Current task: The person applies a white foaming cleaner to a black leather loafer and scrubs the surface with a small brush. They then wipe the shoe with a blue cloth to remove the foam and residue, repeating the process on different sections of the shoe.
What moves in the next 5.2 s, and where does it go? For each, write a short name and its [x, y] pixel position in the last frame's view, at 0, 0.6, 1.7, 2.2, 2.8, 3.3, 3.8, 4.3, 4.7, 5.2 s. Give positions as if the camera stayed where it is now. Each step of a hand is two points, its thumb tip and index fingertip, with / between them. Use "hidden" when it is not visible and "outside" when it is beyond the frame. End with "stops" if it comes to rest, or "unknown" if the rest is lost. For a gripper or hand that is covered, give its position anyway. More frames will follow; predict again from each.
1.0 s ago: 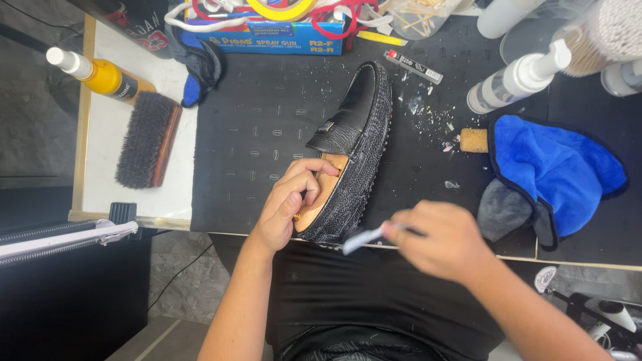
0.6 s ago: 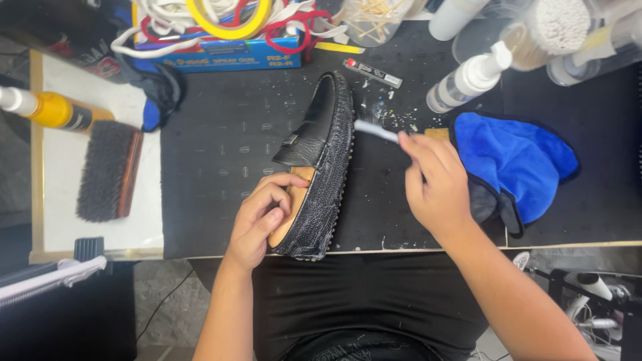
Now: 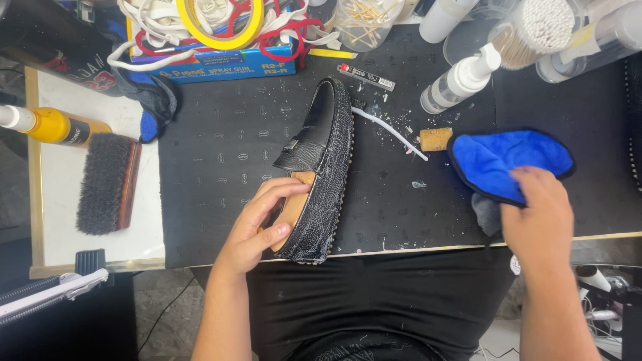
black leather loafer: [317, 172] [300, 187] [309, 144] [304, 185] [298, 184] [290, 209] [302, 152] [264, 151] [276, 166] [297, 161]
blue and grey cloth: [507, 168] [353, 80] [314, 209] [382, 143] [340, 109] [319, 125] [280, 245] [335, 200] [363, 171] [380, 166]
left hand: [287, 228]/[305, 190] [257, 244]/[292, 203] [261, 241]/[287, 204] [267, 242]/[293, 191] [281, 185]/[267, 141] [281, 174]/[294, 133] [287, 164]/[284, 128] [235, 138]/[210, 130] [278, 172]/[221, 148] [291, 197]/[254, 131]
right hand: [502, 193]/[515, 167] [354, 92]/[360, 69] [313, 275]/[296, 244] [377, 146]/[385, 123] [337, 117]/[333, 113] [312, 182]/[304, 142] [288, 260]/[260, 238] [323, 210]/[337, 194] [361, 174]/[357, 152] [402, 171]/[374, 137]

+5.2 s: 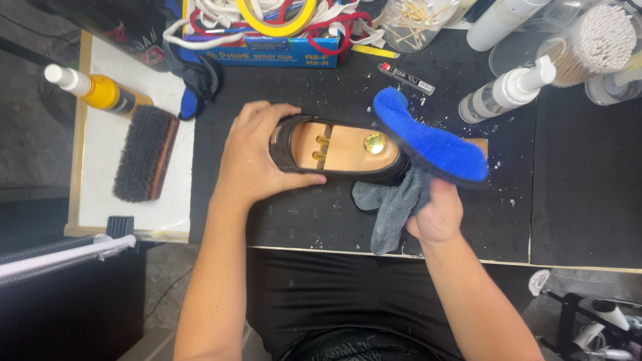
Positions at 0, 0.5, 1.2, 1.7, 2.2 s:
black leather loafer: [331, 148] [332, 158] [327, 163] [327, 151] [306, 151]
blue and grey cloth: [416, 160] [417, 137] [390, 165] [427, 145] [423, 138]
left hand: [320, 183]/[293, 114] [323, 188]/[292, 128] [321, 195]/[288, 133] [329, 147]/[293, 126] [268, 175]/[252, 136]
right hand: [437, 168]/[411, 132] [425, 131]/[411, 122] [395, 138]/[388, 132] [410, 150]/[406, 138] [386, 148]/[397, 138]

